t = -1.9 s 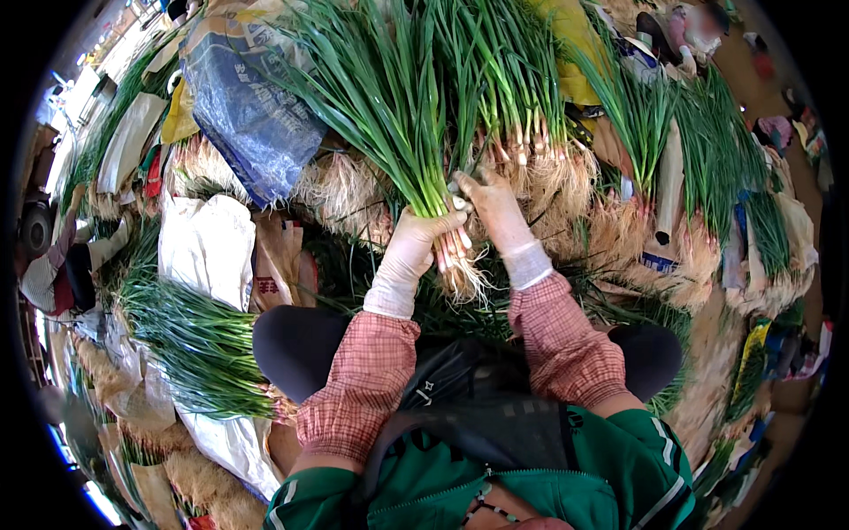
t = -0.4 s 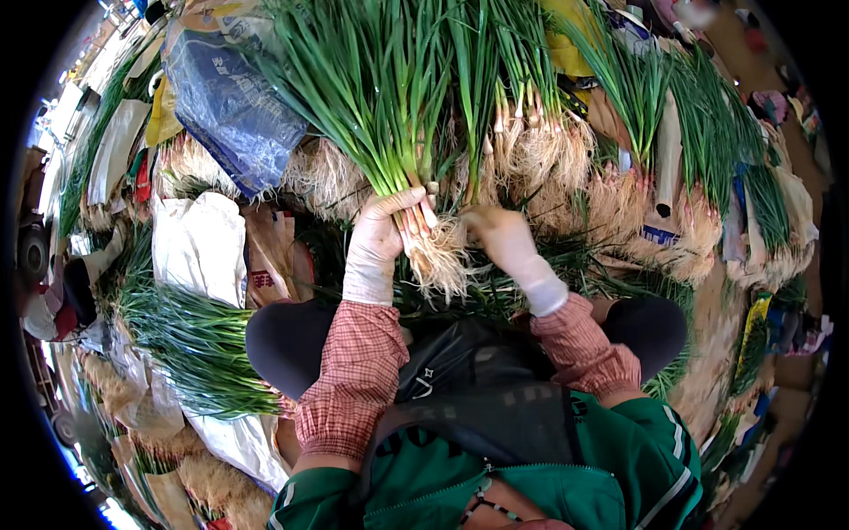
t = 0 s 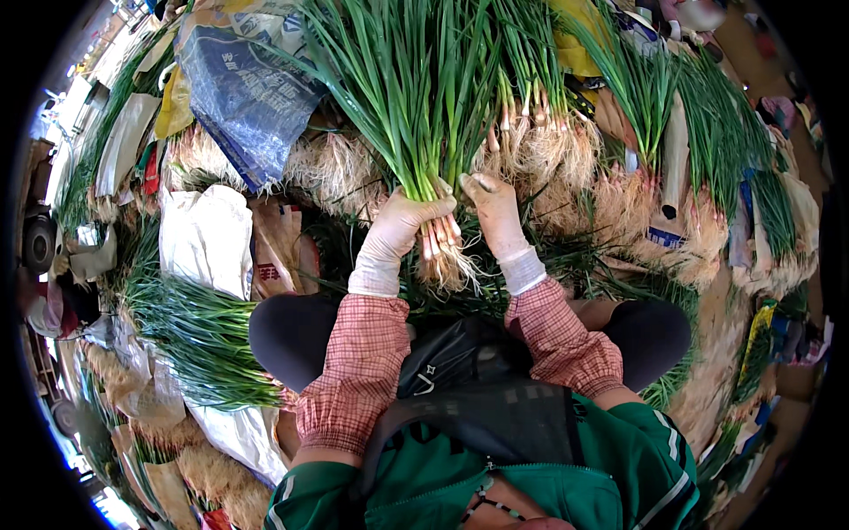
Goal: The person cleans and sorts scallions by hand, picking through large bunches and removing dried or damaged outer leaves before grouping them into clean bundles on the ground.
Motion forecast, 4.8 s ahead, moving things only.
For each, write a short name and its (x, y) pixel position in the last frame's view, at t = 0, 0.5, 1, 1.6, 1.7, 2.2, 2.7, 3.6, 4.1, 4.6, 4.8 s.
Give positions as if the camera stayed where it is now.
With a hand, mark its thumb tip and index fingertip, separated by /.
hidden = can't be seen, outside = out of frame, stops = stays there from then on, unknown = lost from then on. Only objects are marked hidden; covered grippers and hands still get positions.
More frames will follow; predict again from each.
bunch of scallions: (414, 146) (401, 145) (387, 144) (383, 138) (379, 140) (390, 137) (383, 139) (348, 145) (381, 137) stops
left hand: (450, 202)/(447, 191) (442, 200)/(438, 181) (401, 193)/(414, 154) (419, 199)/(426, 176) (419, 200)/(424, 182) (427, 202)/(433, 183) (415, 194)/(433, 169) (366, 194)/(385, 151) (422, 192)/(431, 169) stops
right hand: (460, 180)/(459, 189) (463, 160)/(450, 162) (487, 179)/(479, 174) (416, 144)/(426, 115) (419, 143)/(429, 114) (439, 135)/(444, 126) (463, 128)/(452, 128) (505, 144)/(500, 145) (495, 169)/(487, 175) (490, 168)/(488, 169) (502, 169)/(501, 171)

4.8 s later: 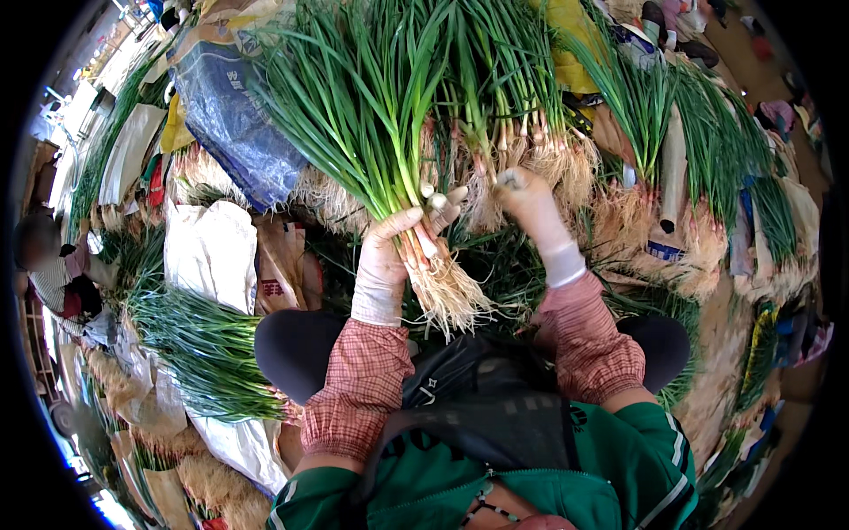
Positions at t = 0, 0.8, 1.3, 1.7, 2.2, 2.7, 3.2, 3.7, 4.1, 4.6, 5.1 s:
bunch of scallions: (379, 162) (392, 166) (371, 168) (379, 166) (330, 197) (314, 198) (345, 187) (347, 184) (349, 186) (344, 160) (363, 157)
single scallion: hidden hidden (459, 141) (453, 143) (410, 146) (411, 151) (428, 179) (430, 170) (417, 131) hidden hidden
single scallion: hidden hidden hidden hidden hidden hidden hidden hidden hidden (478, 87) (422, 131)
left hand: (414, 213)/(426, 188) (417, 223)/(442, 188) (410, 214)/(418, 188) (435, 223)/(435, 202) (340, 267)/(353, 232) (313, 285)/(326, 248) (366, 260)/(380, 233) (376, 245)/(391, 212) (359, 249)/(411, 180) (369, 209)/(387, 171) (411, 210)/(414, 186)
right hand: (496, 189)/(496, 190) (478, 167)/(476, 167) (454, 229)/(449, 214) (456, 185)/(445, 188) (474, 240)/(483, 217) (545, 82)/(542, 83) (422, 147)/(411, 129) (437, 126)/(446, 123) (517, 253)/(509, 226) (492, 133)/(485, 139) (437, 171)/(430, 172)

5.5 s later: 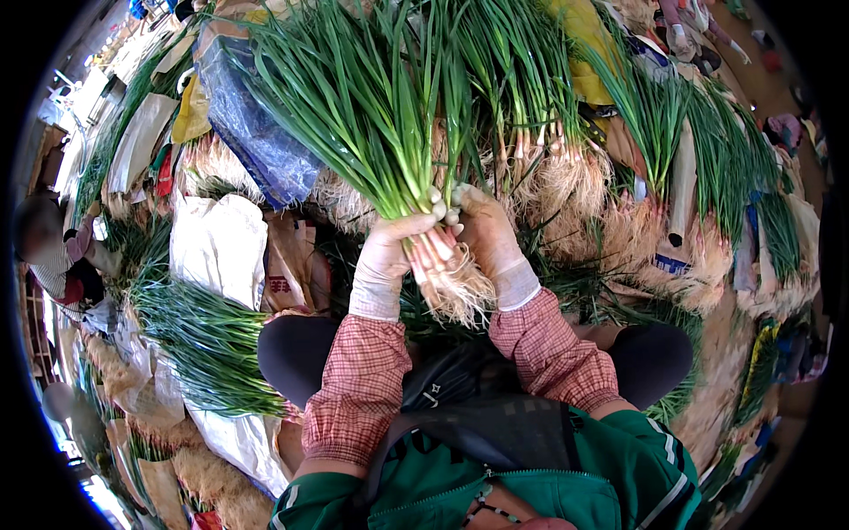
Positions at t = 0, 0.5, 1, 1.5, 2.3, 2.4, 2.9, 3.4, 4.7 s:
bunch of scallions: (391, 162) (377, 166) (381, 160) (366, 167) (400, 165) (405, 163) (405, 170) (387, 166) (354, 170)
left hand: (431, 219)/(437, 197) (388, 215)/(424, 178) (410, 210)/(428, 181) (381, 210)/(403, 181) (423, 215)/(444, 189) (432, 217)/(449, 193) (416, 225)/(443, 193) (404, 215)/(433, 179) (375, 236)/(392, 184)
right hand: (461, 188)/(454, 188) (475, 140)/(474, 141) (469, 214)/(463, 224) (521, 232)/(512, 228) (469, 225)/(471, 228) (480, 180)/(468, 194) (469, 217)/(455, 208) (493, 179)/(490, 186) (501, 262)/(492, 261)

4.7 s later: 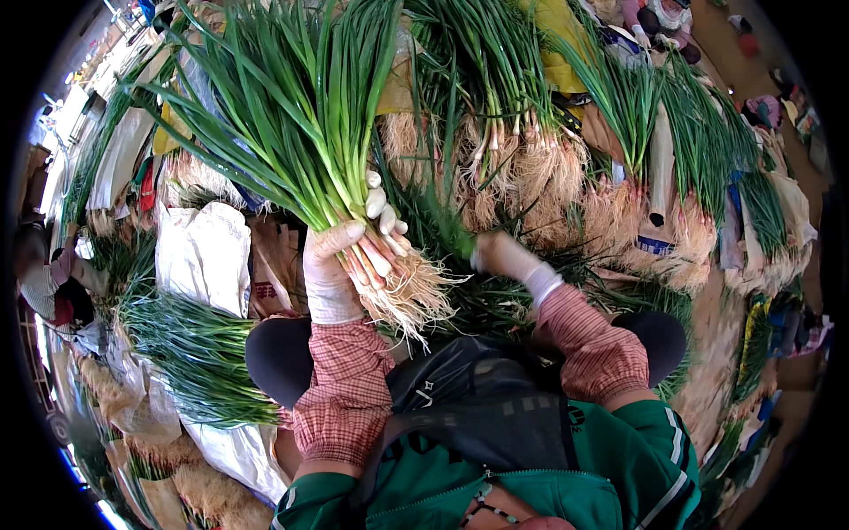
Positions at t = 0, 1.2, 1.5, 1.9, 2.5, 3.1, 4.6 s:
bunch of scallions: (325, 170) (356, 160) (368, 159) (365, 162) (379, 162) (375, 165) (358, 168)
left hand: (349, 230)/(363, 181) (394, 208)/(400, 182) (404, 210)/(410, 185) (381, 209)/(406, 174) (398, 217)/(420, 184) (378, 217)/(416, 180) (360, 234)/(399, 182)
right hand: (480, 255)/(471, 255) (410, 164)/(409, 168) (437, 178)/(423, 177) (484, 237)/(484, 228) (438, 168)/(427, 174) (484, 148)/(488, 150) (496, 160)/(491, 172)

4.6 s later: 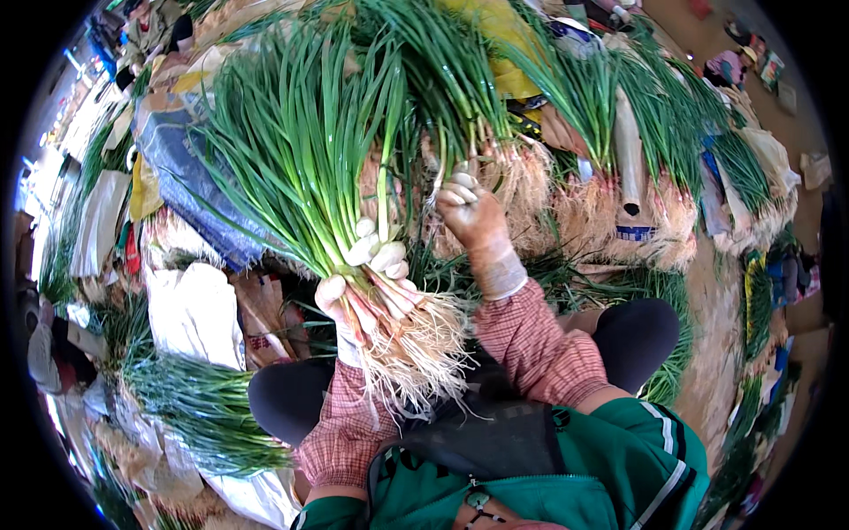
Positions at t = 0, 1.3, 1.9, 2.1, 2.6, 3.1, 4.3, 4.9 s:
bunch of scallions: (325, 219) (361, 211) (366, 206) (354, 211) (362, 210) (370, 212) (369, 213) (362, 210)
single scallion: hidden hidden hidden hidden (443, 156) (426, 175) hidden hidden
left hand: (337, 283)/(368, 225) (386, 257)/(401, 222) (397, 261)/(405, 227) (371, 261)/(398, 216) (386, 257)/(415, 216) (385, 264)/(409, 223) (391, 262)/(417, 219) (380, 259)/(408, 212)
right hand: (464, 181)/(461, 195) (442, 234)/(441, 241) (452, 209)/(438, 201) (450, 256)/(441, 249) (463, 242)/(463, 238) (431, 227)/(420, 223) (458, 213)/(444, 214) (456, 228)/(455, 232)

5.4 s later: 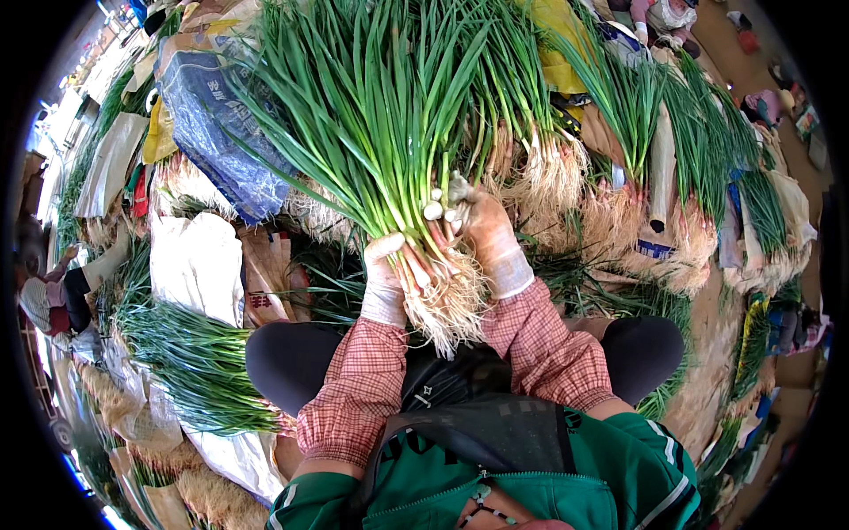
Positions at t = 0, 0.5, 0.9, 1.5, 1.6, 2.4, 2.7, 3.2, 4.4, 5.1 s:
bunch of scallions: (394, 179) (391, 182) (380, 187) (376, 184) (391, 179) (375, 179) (398, 176) (378, 172) (368, 207) (402, 191)
left hand: (397, 238)/(433, 192) (389, 240)/(430, 194) (368, 243)/(418, 193) (375, 231)/(410, 185) (381, 234)/(422, 189) (376, 230)/(424, 194) (401, 229)/(437, 195) (383, 227)/(416, 190) (363, 256)/(406, 197) (407, 253)/(437, 225)
right hand: (467, 173)/(450, 176) (477, 165)/(460, 157) (470, 203)/(464, 189) (478, 193)/(479, 194) (464, 168)/(471, 179) (485, 213)/(484, 208) (470, 265)/(468, 260) (529, 290)/(526, 286) (492, 173)/(491, 174) (469, 195)/(475, 201)

